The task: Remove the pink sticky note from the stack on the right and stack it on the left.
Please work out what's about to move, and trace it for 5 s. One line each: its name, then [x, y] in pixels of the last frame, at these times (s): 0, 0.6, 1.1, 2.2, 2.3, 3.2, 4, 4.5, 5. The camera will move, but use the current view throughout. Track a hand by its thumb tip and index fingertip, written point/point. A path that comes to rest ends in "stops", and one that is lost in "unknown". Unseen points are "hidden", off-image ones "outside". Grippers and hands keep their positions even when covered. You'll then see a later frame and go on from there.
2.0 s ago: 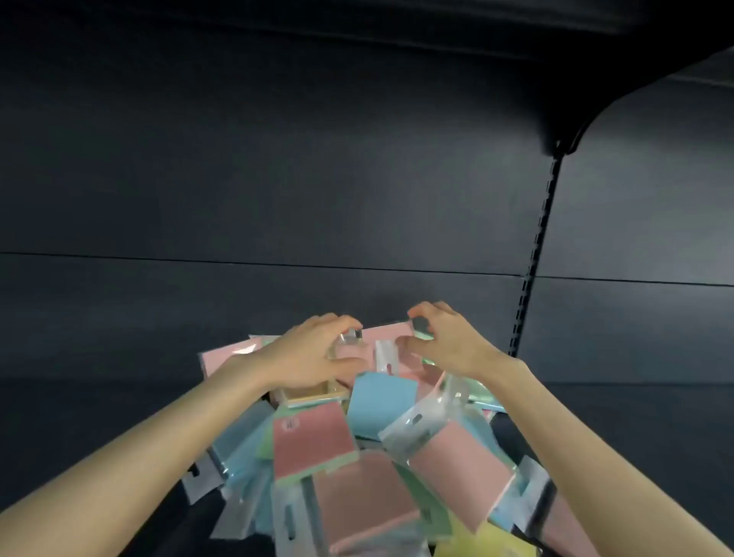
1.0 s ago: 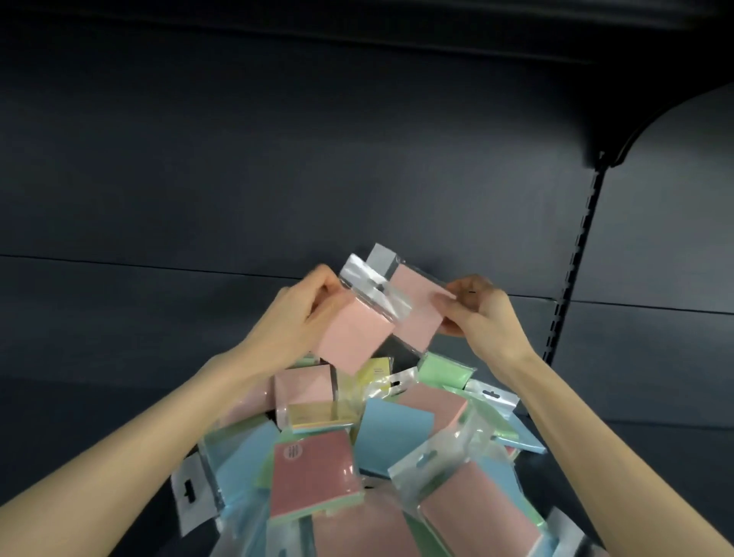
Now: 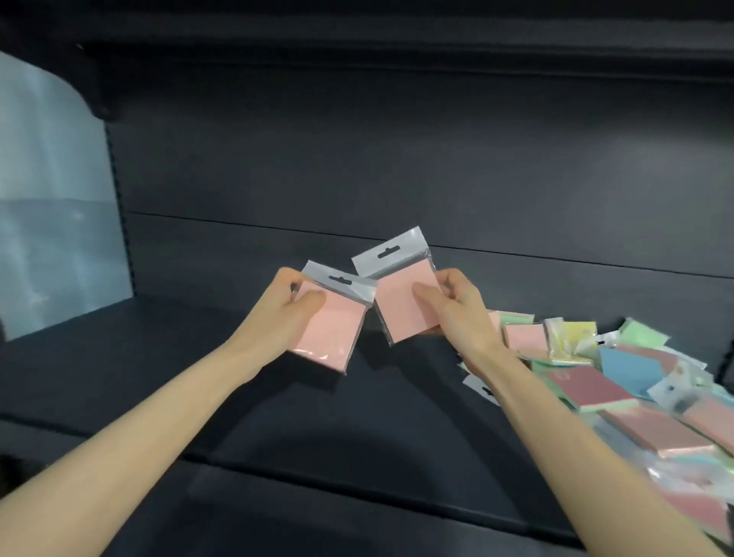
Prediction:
pink sticky note pack: [330, 325] [116, 317] [101, 311] [119, 322] stops
pink sticky note pack: [405, 296] [203, 280] [155, 278] [164, 307] [170, 307] stops
left hand: [318, 290]/[317, 284] [127, 290]/[122, 288] [105, 297]/[108, 294] [122, 313]/[130, 310] [120, 308]/[129, 305] [284, 315]/[305, 265] [564, 345]/[571, 307] [598, 357]/[573, 336] [625, 392]/[578, 352]
right hand: [417, 285]/[420, 282] [214, 263]/[224, 266] [163, 264]/[175, 266] [168, 300]/[166, 294] [171, 297]/[178, 285] [363, 329]/[389, 293] [628, 351]/[636, 321] [619, 359]/[616, 341] [616, 369]/[625, 350]

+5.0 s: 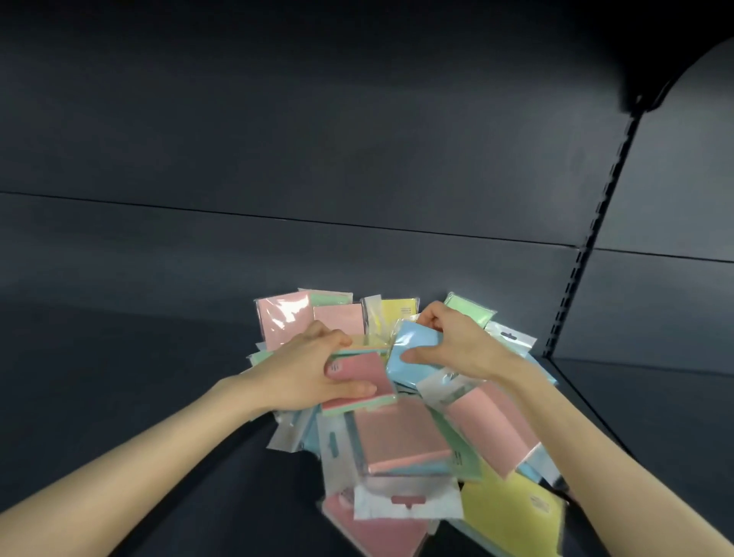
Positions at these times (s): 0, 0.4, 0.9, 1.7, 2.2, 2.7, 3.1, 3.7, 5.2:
pink sticky note pack: [491, 425] [491, 425] [491, 425] [490, 423] [129, 396] outside outside outside outside
blue sticky note pack: [413, 354] [427, 341] [501, 346] [545, 338] [279, 332] outside outside outside outside
left hand: [378, 387]/[361, 338] [385, 386]/[368, 342] [486, 419]/[446, 377] [500, 409]/[491, 390] [68, 331]/[85, 332] outside outside outside outside
right hand: [399, 356]/[418, 332] [414, 331]/[428, 312] [496, 320]/[517, 315] [556, 320]/[563, 298] [290, 315]/[319, 285] outside outside outside outside

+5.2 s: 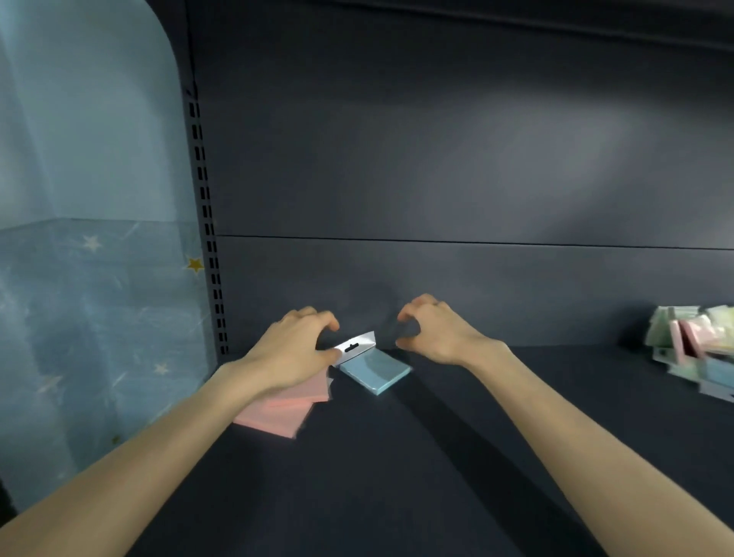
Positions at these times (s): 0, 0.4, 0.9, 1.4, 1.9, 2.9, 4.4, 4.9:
left hand: [342, 346]/[340, 321] [520, 317]/[511, 274] outside outside outside outside outside outside
right hand: [395, 338]/[397, 314] [553, 315]/[549, 281] outside outside outside outside outside outside

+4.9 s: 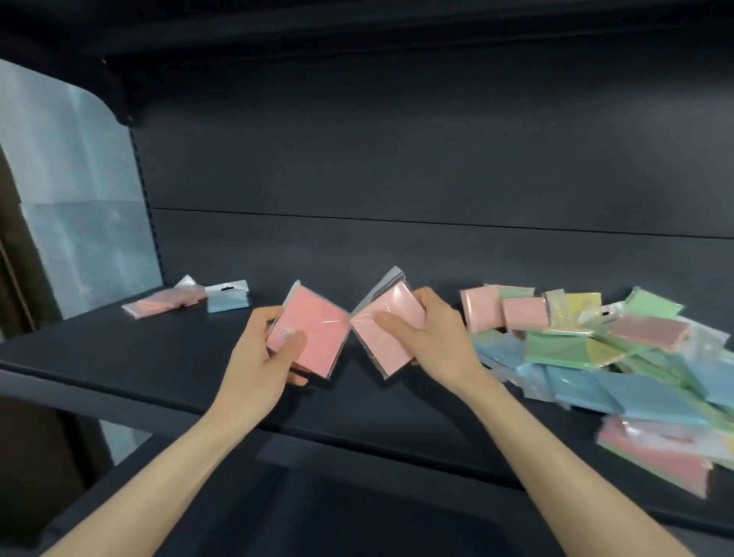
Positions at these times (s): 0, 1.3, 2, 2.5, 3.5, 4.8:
dark pink multicolor sticky note pack: [310, 331] [327, 313] stops
pink sticky note pack: [390, 326] [310, 273] [172, 290] [157, 301] [165, 300] [165, 300]
left hand: [301, 332]/[299, 314] [294, 277]/[289, 257] [146, 285]/[145, 278] [144, 282]/[156, 260] [369, 341]/[385, 296] [493, 296]/[489, 283]
right hand: [376, 312]/[398, 309] [314, 266]/[315, 260] [175, 287]/[181, 272] [170, 288]/[183, 274] [427, 347]/[441, 313] [528, 303]/[534, 288]

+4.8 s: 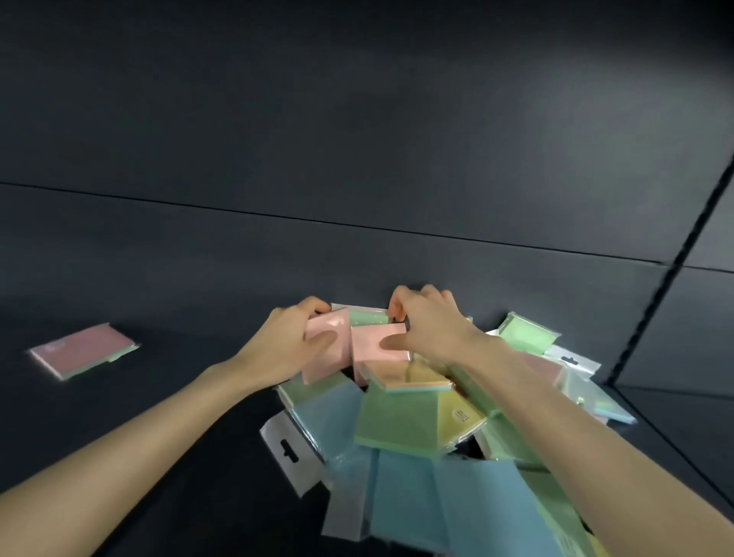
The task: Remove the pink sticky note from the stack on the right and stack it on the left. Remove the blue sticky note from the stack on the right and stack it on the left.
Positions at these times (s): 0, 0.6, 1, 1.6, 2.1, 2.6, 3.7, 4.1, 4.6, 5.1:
pink sticky note pack: [327, 343] [322, 322] [219, 316] outside outside outside outside stops
pink sticky note pack: [378, 347] [390, 317] [314, 296] outside outside outside outside stops
left hand: [332, 327]/[333, 305] [316, 302]/[310, 290] [194, 291]/[188, 282] outside outside outside outside outside outside [293, 394]/[320, 332]
right hand: [380, 335]/[392, 312] [393, 308]/[412, 301] [326, 276]/[331, 272] outside outside outside outside outside [68, 411]/[140, 341] [370, 406]/[394, 359]

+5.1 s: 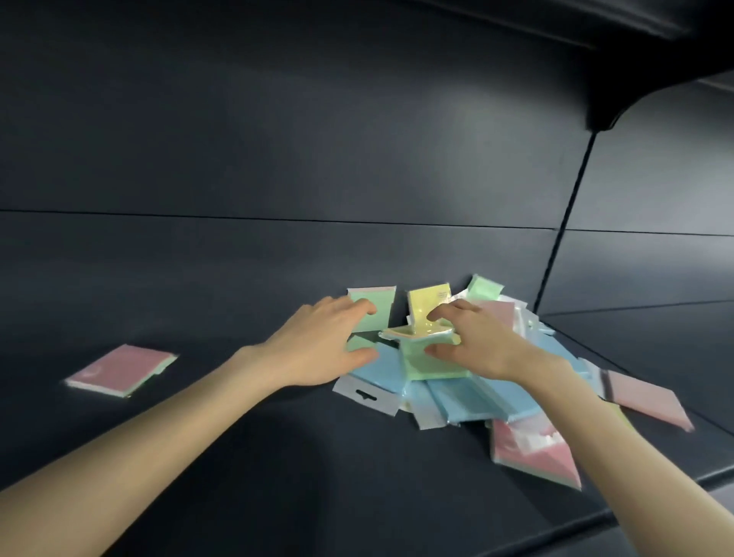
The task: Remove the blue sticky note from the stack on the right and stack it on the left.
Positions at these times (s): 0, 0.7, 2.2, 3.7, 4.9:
blue sticky note pack: [381, 370] [388, 363] [134, 452] outside outside
blue sticky note pack: [461, 399] [461, 399] [274, 406] outside outside
left hand: [385, 341]/[383, 299] [433, 368]/[384, 345] [135, 442]/[115, 423] outside outside
right hand: [423, 345]/[425, 313] [478, 378]/[463, 349] [250, 360]/[284, 341] outside outside

